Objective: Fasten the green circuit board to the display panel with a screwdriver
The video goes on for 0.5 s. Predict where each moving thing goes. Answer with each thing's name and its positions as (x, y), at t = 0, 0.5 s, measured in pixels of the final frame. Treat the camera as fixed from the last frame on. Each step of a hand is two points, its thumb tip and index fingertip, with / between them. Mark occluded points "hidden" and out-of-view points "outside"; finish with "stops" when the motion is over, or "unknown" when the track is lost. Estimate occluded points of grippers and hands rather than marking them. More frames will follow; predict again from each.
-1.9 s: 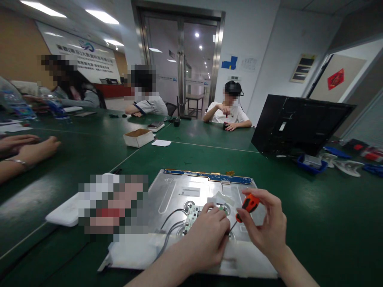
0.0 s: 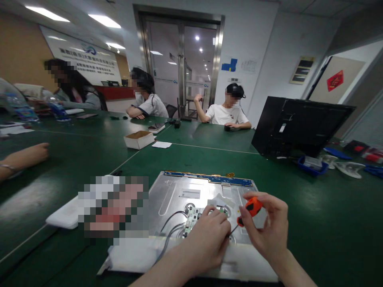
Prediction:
right hand: (242, 207)/(252, 201) (247, 208)/(246, 197)

